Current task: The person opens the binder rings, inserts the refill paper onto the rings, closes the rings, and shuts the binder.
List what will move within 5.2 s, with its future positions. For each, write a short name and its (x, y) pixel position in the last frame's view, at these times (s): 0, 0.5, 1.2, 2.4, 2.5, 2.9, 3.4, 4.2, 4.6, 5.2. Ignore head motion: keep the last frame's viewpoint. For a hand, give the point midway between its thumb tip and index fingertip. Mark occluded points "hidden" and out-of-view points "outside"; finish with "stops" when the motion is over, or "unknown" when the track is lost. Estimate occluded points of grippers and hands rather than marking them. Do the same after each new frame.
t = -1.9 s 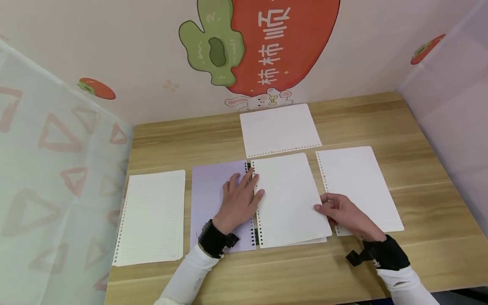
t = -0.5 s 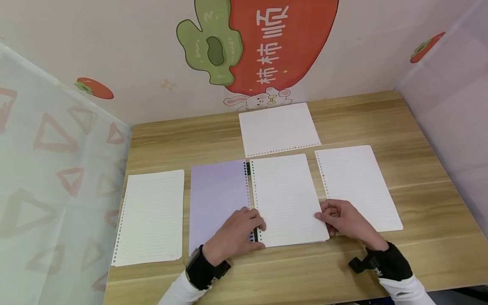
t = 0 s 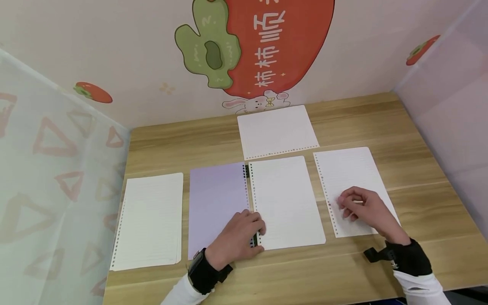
white punched refill sheet: (355, 191) (355, 191) (355, 191) (357, 189) (358, 189) (352, 184) (328, 186) (292, 198) (289, 200) (288, 199)
left hand: (259, 245) (284, 225) (326, 222) (325, 209) (323, 202) (315, 188) (296, 197) (257, 208) (249, 204) (251, 188)
right hand: (338, 201) (368, 182) (382, 177) (380, 180) (380, 181) (375, 181) (351, 182) (314, 190) (308, 190) (308, 191)

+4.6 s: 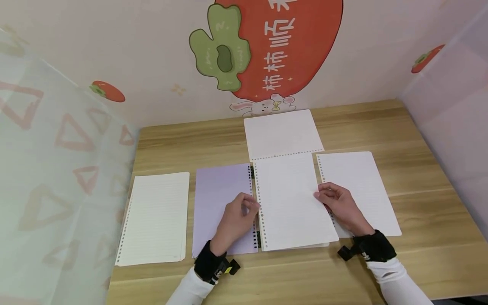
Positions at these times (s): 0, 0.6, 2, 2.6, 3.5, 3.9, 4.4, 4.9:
left hand: (254, 204) (257, 188) (263, 230) (263, 246) (294, 233) (325, 232) (326, 232) unknown
right hand: (313, 193) (312, 194) (312, 194) (313, 194) (377, 179) (386, 186) (388, 186) (390, 183)

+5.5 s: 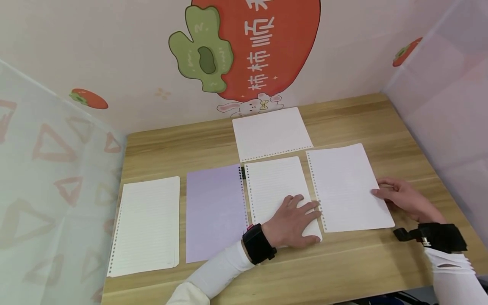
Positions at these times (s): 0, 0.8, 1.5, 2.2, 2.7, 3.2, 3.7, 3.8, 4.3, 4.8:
white punched refill sheet: (348, 187) (345, 188) (315, 198) (294, 196) (286, 196) (285, 198) (285, 198) (285, 198) (284, 199) (282, 202)
left hand: (317, 227) (310, 195) (285, 206) (262, 206) (243, 204) (242, 187) (249, 185) stops
right hand: (371, 188) (366, 196) (334, 186) (309, 175) (300, 178) (299, 179) (298, 180) (299, 180) (299, 180) (304, 193)

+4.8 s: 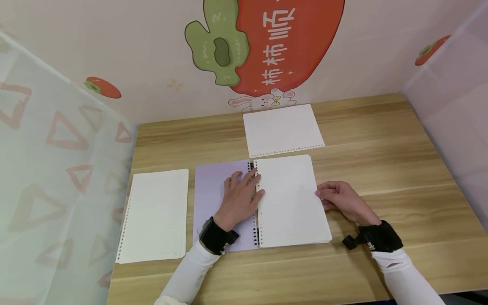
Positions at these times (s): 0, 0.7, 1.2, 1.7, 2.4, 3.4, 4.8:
white punched refill sheet: (283, 130) (283, 130) (283, 130) (283, 130) (283, 130) (287, 131) (330, 135)
left hand: (258, 184) (260, 196) (263, 238) (264, 239) (264, 242) (278, 157) (317, 156)
right hand: (314, 194) (317, 215) (316, 214) (318, 213) (321, 182) (301, 154) (332, 151)

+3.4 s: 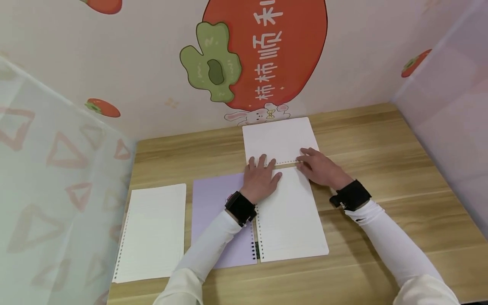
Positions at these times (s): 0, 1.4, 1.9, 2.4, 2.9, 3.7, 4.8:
white punched refill sheet: (281, 142) (323, 145) (338, 155) (353, 176) (356, 192) (362, 203) (364, 203)
left hand: (274, 167) (312, 165) (327, 179) (336, 197) (338, 212) (340, 221) (340, 220)
right hand: (295, 163) (326, 160) (337, 175) (343, 193) (349, 190) (357, 193) (387, 185)

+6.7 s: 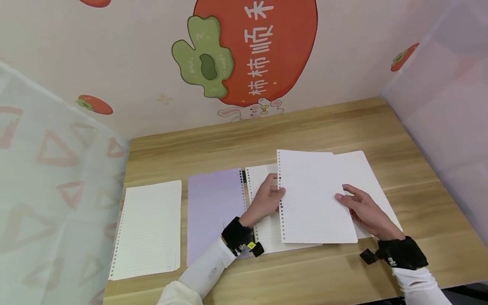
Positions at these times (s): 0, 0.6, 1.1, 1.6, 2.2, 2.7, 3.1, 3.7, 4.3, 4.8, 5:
white punched refill sheet: (313, 197) (295, 198) (283, 202) stops
left hand: (282, 183) (259, 191) (240, 184) (248, 186) (247, 187) (249, 215) (253, 236) (257, 249) (258, 249) (266, 238) (285, 225)
right hand: (335, 192) (313, 194) (300, 198) (300, 199) (301, 199) (300, 200) (301, 199) (302, 200) (315, 193) (346, 183) (362, 182)

